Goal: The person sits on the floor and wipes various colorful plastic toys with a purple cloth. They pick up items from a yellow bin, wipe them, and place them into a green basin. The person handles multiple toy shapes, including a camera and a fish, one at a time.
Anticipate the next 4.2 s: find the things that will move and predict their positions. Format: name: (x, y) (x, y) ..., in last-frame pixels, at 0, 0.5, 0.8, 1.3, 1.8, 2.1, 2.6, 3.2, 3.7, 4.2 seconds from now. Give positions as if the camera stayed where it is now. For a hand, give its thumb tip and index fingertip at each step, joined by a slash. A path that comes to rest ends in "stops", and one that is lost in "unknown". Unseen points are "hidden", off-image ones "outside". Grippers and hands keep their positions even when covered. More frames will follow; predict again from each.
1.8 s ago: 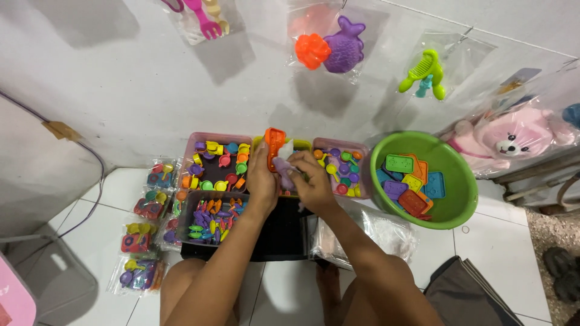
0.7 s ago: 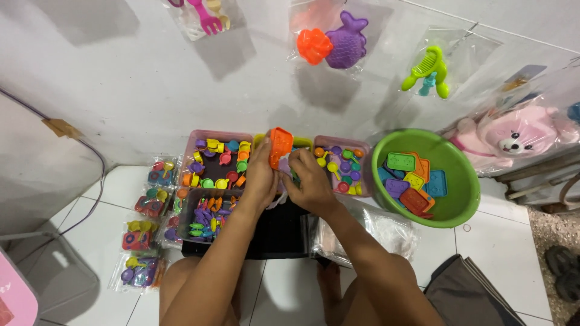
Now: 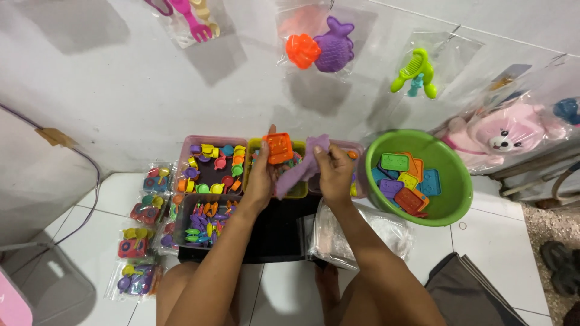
purple and white cloth: (304, 166) (289, 168) (285, 167) (285, 179) (285, 165) (284, 179) (293, 181) (284, 192) (282, 168) (283, 168)
left hand: (261, 137)/(283, 133) (267, 148)/(280, 134) (267, 148)/(277, 129) (270, 151)/(277, 131) (265, 150)/(275, 129) (263, 146)/(272, 130) (256, 143)/(267, 126) (261, 146)/(279, 133) (268, 138)/(270, 139) (262, 141)/(275, 147)
right hand: (317, 149)/(317, 157) (286, 169)/(284, 173) (286, 170)/(283, 171) (281, 172)/(284, 177) (283, 167)/(281, 171) (280, 169)/(287, 169) (302, 160)/(305, 160) (285, 174)/(283, 174) (288, 178)/(279, 178) (273, 184)/(272, 187)

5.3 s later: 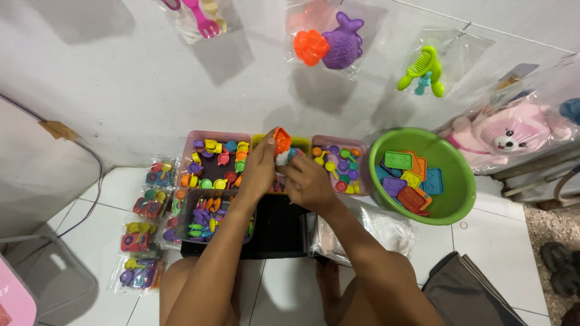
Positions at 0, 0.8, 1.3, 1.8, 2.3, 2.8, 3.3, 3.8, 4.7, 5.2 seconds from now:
orange toy stove: (281, 141) (281, 154) (281, 150) (275, 155) (273, 152) (283, 159) (283, 165) (290, 172) (286, 166) (296, 186)
purple and white cloth: (283, 161) (281, 180) (282, 183) (286, 170) (295, 169) (285, 178) (295, 175) (295, 169) (290, 159) (299, 171)
left hand: (271, 140)/(278, 130) (273, 145)/(281, 146) (273, 137)/(286, 137) (271, 132)/(278, 144) (262, 128)/(276, 136) (276, 137)/(286, 145) (272, 134)/(283, 164) (284, 138)/(288, 156) (274, 135)/(294, 156) (289, 145)/(295, 162)
right hand: (287, 174)/(284, 177) (286, 169)/(286, 161) (283, 173)/(288, 173) (296, 164)/(285, 156) (304, 157)/(301, 152) (294, 160)/(298, 152) (295, 162)/(294, 160) (296, 158)/(294, 156) (295, 155)/(295, 154) (297, 162)/(294, 157)

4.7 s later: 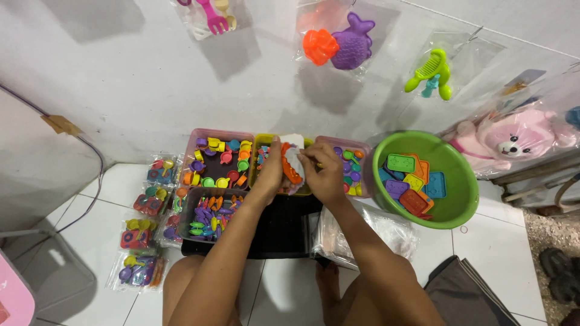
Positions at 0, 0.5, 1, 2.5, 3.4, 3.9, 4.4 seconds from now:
orange toy stove: (290, 166) (299, 186) (295, 170) hidden (282, 146) (277, 148) (276, 146)
purple and white cloth: (295, 159) (303, 172) (307, 153) (297, 177) (297, 150) (288, 151) (287, 142)
left hand: (280, 135)/(298, 156) (294, 145)/(298, 162) (282, 136)/(300, 156) (287, 150)/(296, 142) (275, 139)/(289, 125) (272, 130)/(277, 134) (271, 132)/(277, 142)
right hand: (299, 156)/(300, 154) (301, 162)/(299, 157) (316, 149)/(314, 148) (297, 168)/(298, 163) (291, 166)/(288, 163) (290, 165)/(283, 152) (287, 166)/(279, 156)

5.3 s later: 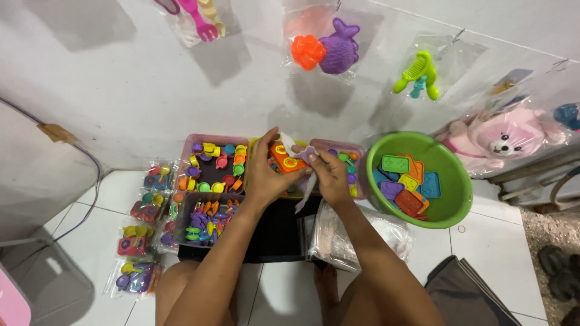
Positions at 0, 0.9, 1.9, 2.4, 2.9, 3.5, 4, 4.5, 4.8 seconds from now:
orange toy stove: (287, 158) (273, 156) (262, 159) (267, 153) (283, 167) (281, 164) (284, 166) (281, 160) (269, 160)
purple and white cloth: (304, 163) (299, 170) (282, 157) (272, 186) (284, 192) (291, 181) (293, 179) (292, 172) (289, 148)
left hand: (307, 173)/(275, 129) (250, 135)/(262, 133) (239, 142)/(262, 141) (253, 143)/(277, 143) (276, 142)/(282, 144) (269, 143)/(284, 143) (276, 152)/(284, 138) (261, 149)/(284, 144) (243, 143)/(267, 140)
right hand: (313, 158)/(306, 156) (322, 152)/(318, 148) (278, 179)/(265, 159) (281, 178)/(268, 159) (289, 170)/(279, 150) (295, 165)/(291, 146) (300, 164)/(291, 146) (297, 162)/(290, 143) (294, 165)/(283, 147)

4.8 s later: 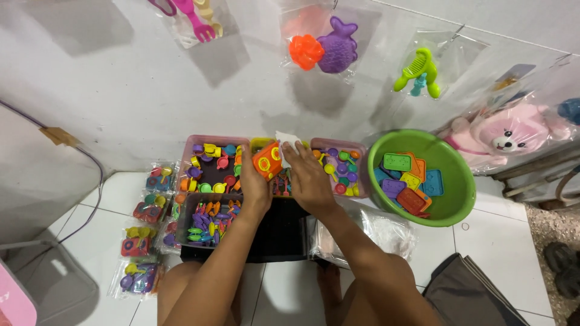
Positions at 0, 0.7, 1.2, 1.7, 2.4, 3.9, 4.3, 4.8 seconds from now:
orange toy stove: (268, 160) (274, 161) (258, 159) (264, 150) (256, 153) (250, 151) (261, 158) (264, 164)
purple and white cloth: (287, 149) (288, 154) (276, 153) (275, 165) (272, 170) (295, 170) (274, 149) (271, 149)
left hand: (242, 144)/(266, 141) (255, 148)/(273, 144) (232, 148)/(257, 141) (245, 144)/(265, 138) (228, 146)/(255, 133) (218, 144)/(242, 130) (230, 147)/(256, 140) (236, 143)/(260, 150)
right hand: (292, 166)/(281, 147) (294, 167)/(278, 149) (280, 176)/(263, 162) (278, 177)/(262, 161) (277, 176)/(262, 163) (313, 152)/(307, 158) (289, 173)/(278, 153) (291, 168)/(282, 146)

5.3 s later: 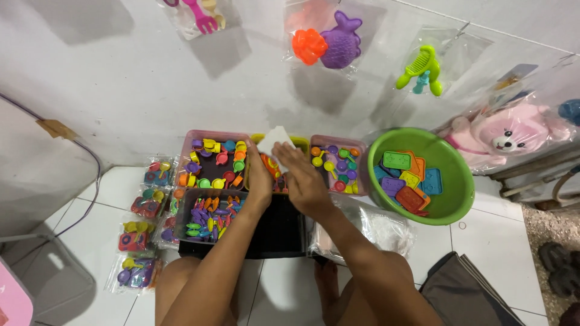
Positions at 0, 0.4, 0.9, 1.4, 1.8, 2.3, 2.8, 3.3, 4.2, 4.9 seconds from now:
orange toy stove: (271, 166) (280, 162) (291, 216) (281, 224) stops
purple and white cloth: (275, 145) (319, 164) (337, 147) (276, 167) (264, 168) (262, 164) (256, 167) (283, 163) (292, 172) (291, 176)
small yellow toy pan: (329, 166) (329, 166) (329, 166) (329, 166) (329, 166) (330, 161) (314, 141) (273, 149) hidden (301, 155)
left hand: (244, 132)/(256, 133) (260, 140)/(278, 145) (290, 209)/(294, 206) (270, 186)/(279, 178) (272, 177)/(284, 170) (227, 186)/(240, 180) (271, 170)/(276, 162) (280, 155)/(278, 144) (286, 162)/(286, 168) (282, 164)/(289, 161)
right hand: (290, 168)/(271, 149) (341, 142)/(337, 149) (353, 136)/(347, 134) (320, 139)/(321, 141) (340, 131)/(338, 132) (332, 173)/(334, 169) (325, 150)/(325, 148) (297, 164)/(290, 153) (303, 156)/(302, 148) (308, 154)/(305, 144)

